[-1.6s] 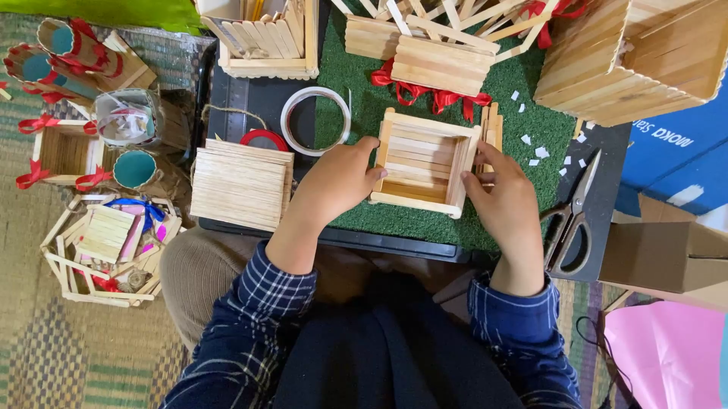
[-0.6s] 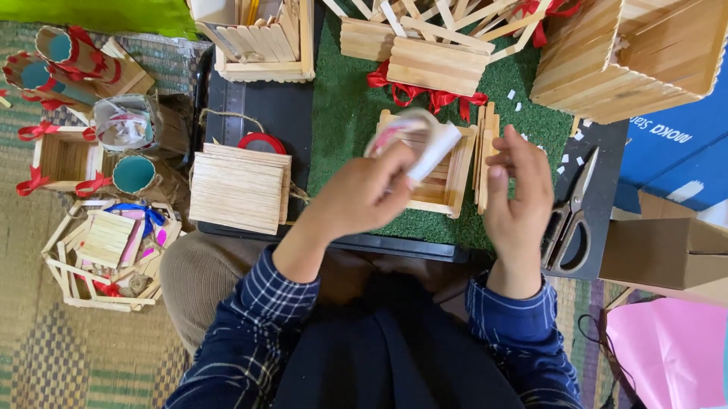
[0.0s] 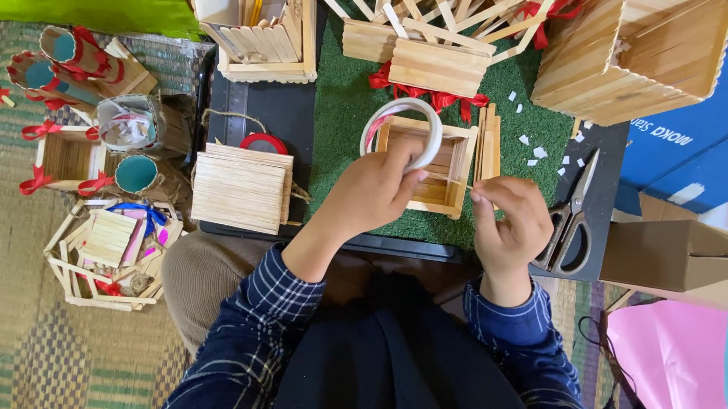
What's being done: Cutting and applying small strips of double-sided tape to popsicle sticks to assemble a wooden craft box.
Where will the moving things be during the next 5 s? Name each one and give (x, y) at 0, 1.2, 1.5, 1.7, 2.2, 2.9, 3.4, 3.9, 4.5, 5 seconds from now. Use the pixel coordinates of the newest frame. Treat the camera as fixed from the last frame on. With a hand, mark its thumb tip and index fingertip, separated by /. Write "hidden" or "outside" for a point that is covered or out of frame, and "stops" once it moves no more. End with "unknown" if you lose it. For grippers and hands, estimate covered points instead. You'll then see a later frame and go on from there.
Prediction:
white double-sided tape roll: (400, 136) (394, 124) (395, 125) (394, 128) (370, 121) (380, 137) (379, 137) (379, 116) (377, 115) (361, 105)
metal scissors with dark handles: (573, 210) (570, 206) (589, 223) (598, 240) (470, 207) (466, 194) (465, 189) (456, 195) (438, 193) (447, 182)
left hand: (418, 173)/(420, 154) (387, 142)/(379, 142) (384, 139)/(377, 142) (382, 142)/(372, 143) (361, 130)/(354, 134) (384, 154)/(376, 153) (385, 152)/(380, 149) (380, 134)/(354, 56) (385, 145)/(377, 83) (374, 124)/(365, 79)
right hand: (477, 188)/(477, 187) (548, 237)/(574, 241) (574, 264)/(578, 240) (555, 278)/(566, 218) (455, 270)/(463, 216) (457, 253)/(455, 197) (454, 246)/(464, 202) (436, 241)/(477, 206) (425, 230)/(461, 200) (425, 219)/(468, 187)

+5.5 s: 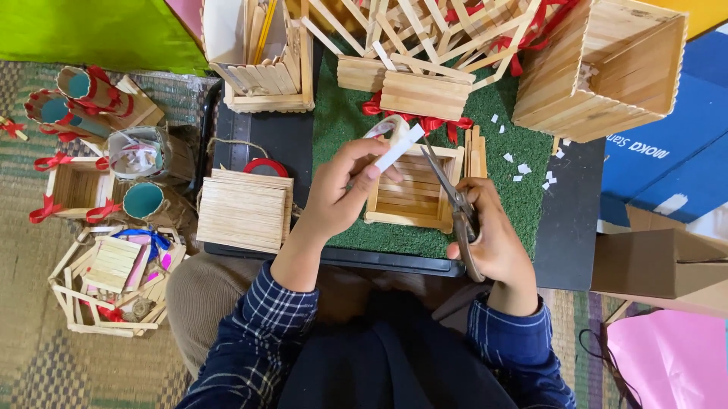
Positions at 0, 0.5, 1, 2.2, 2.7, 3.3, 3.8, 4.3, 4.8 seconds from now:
white double-sided tape roll: (383, 143) (390, 154) (372, 143) (384, 136) (402, 147) (388, 140) (387, 149) stops
metal scissors with dark handles: (457, 202) (457, 202) (472, 196) (461, 205) (454, 204) (459, 197) (479, 189) (433, 209) (424, 221)
left hand: (380, 165)/(392, 143) (387, 177)/(405, 161) (380, 160)/(377, 116) (370, 161)/(369, 114) (383, 173)/(403, 150) (374, 168)/(398, 145) (382, 161)/(405, 131) (370, 160)/(343, 91) (377, 177)/(386, 131)
right hand: (438, 259)/(457, 210) (445, 263)/(455, 211) (442, 250)/(475, 208) (437, 268)/(464, 210) (436, 269)/(462, 213) (430, 251)/(467, 206) (447, 241)/(484, 200) (418, 251)/(454, 215) (422, 263)/(444, 226)

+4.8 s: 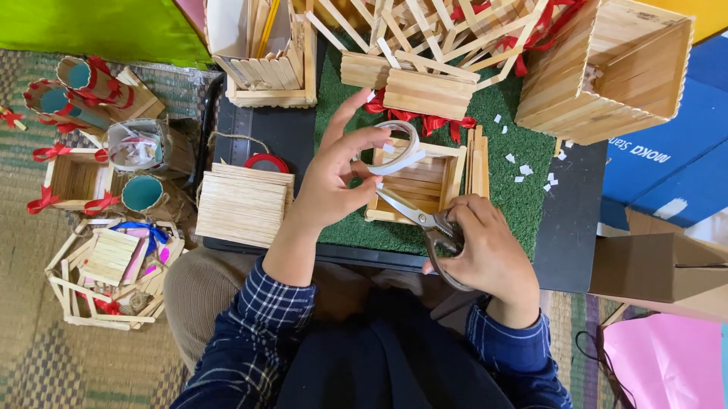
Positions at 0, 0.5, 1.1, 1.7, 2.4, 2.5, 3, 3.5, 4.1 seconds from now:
white double-sided tape roll: (388, 148) (384, 148) (384, 147) (386, 147) (382, 122) (385, 126) (397, 135) (398, 134) (386, 147)
metal scissors with dark handles: (427, 220) (417, 229) (410, 230) (433, 211) (463, 190) (462, 193) (451, 198) (453, 197) (483, 185)
left hand: (380, 175)/(390, 129) (375, 194)/(387, 179) (365, 200)/(371, 197) (360, 162)/(364, 158) (369, 149)/(363, 148) (373, 153)/(368, 152) (386, 162)/(377, 159) (387, 162)/(378, 157) (384, 170)/(379, 167)
right hand: (424, 262)/(446, 226) (417, 281)/(440, 231) (406, 282)/(433, 231) (418, 263)/(452, 219) (431, 246)/(473, 200) (430, 253)/(467, 201) (425, 264)/(458, 204) (430, 262)/(463, 209) (447, 234)/(488, 199)

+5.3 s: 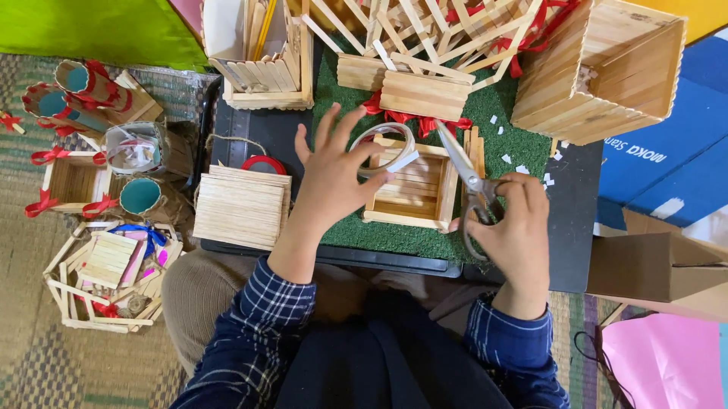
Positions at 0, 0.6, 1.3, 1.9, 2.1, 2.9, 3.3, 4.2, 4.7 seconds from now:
white double-sided tape roll: (383, 149) (382, 130) (391, 143) (385, 150) (383, 151) (384, 149) (384, 150) (390, 141) (386, 142)
metal scissors with dark handles: (473, 183) (466, 195) (447, 200) (483, 183) (454, 189) (416, 210) (434, 209) (444, 192) (441, 193)
left hand: (388, 171)/(380, 156) (380, 160)/(366, 154) (395, 183)/(378, 170) (387, 185)/(384, 160) (378, 162)/(354, 84) (373, 171)/(364, 96) (373, 151)/(382, 133) (393, 168)/(386, 163) (393, 168)/(385, 164)
right hand: (454, 214)/(491, 196) (437, 254)/(470, 205) (426, 270)/(458, 209) (447, 232)/(490, 198) (430, 231)/(469, 200) (421, 248)/(441, 215) (437, 247)/(451, 214) (418, 261)/(454, 203) (419, 255)/(454, 209)

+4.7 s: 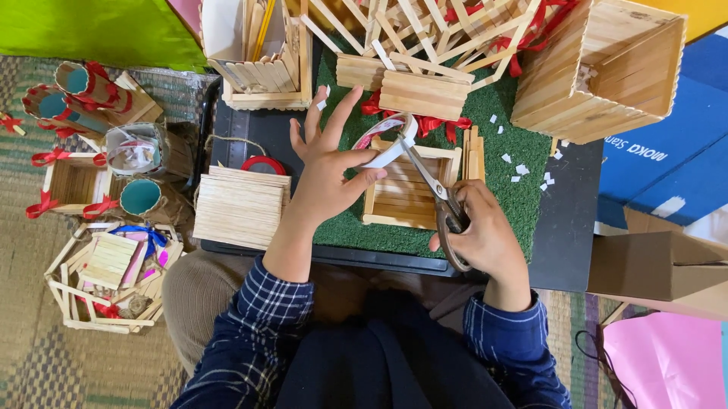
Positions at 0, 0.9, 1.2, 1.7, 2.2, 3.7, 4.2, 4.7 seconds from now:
white double-sided tape roll: (384, 141) (390, 151) (391, 151) (387, 150) (382, 139) (384, 126) (393, 150) (396, 150)
metal scissors with dark handles: (440, 192) (424, 204) (418, 206) (454, 193) (468, 182) (465, 196) (437, 201) (418, 206)
left hand: (392, 167)/(383, 163) (376, 152)/(404, 152) (376, 165)/(391, 167) (381, 153)/(363, 89) (366, 149)/(368, 98) (379, 152)/(356, 106) (364, 151)/(315, 81) (376, 161)/(329, 83)
right hand: (418, 254)/(453, 208) (419, 245)/(445, 212) (419, 245)/(442, 213) (431, 237)/(467, 202) (431, 236)/(482, 198) (433, 248)/(470, 210) (423, 239)/(454, 208) (417, 250)/(442, 213)

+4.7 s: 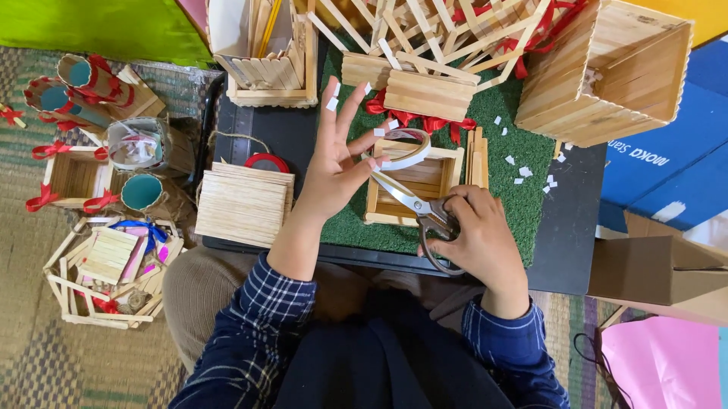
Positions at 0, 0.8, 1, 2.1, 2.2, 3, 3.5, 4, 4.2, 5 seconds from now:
white double-sided tape roll: (398, 149) (392, 145) (378, 122) (383, 123) (379, 121) (384, 132) (385, 132) (388, 148) stops
metal scissors with dark handles: (420, 206) (494, 213) (466, 202) (424, 216) (427, 214) (441, 193) (446, 192) (461, 184) (438, 200) (431, 201)
left hand: (378, 160)/(332, 81) (385, 160)/(377, 160) (370, 134)/(366, 134) (373, 145)/(377, 141) (370, 139)/(372, 137) (378, 143)/(379, 145) (379, 143)/(377, 150) (411, 186)/(385, 101) (324, 138)/(393, 118) (376, 152)/(364, 95)
right hand: (418, 249)/(444, 213) (452, 238)/(485, 207) (431, 243)/(470, 211) (403, 275)/(443, 221) (405, 274)/(442, 220) (415, 253)/(456, 210) (423, 244)/(460, 215) (427, 237)/(472, 204) (418, 242)/(456, 211) (424, 232)/(452, 210)

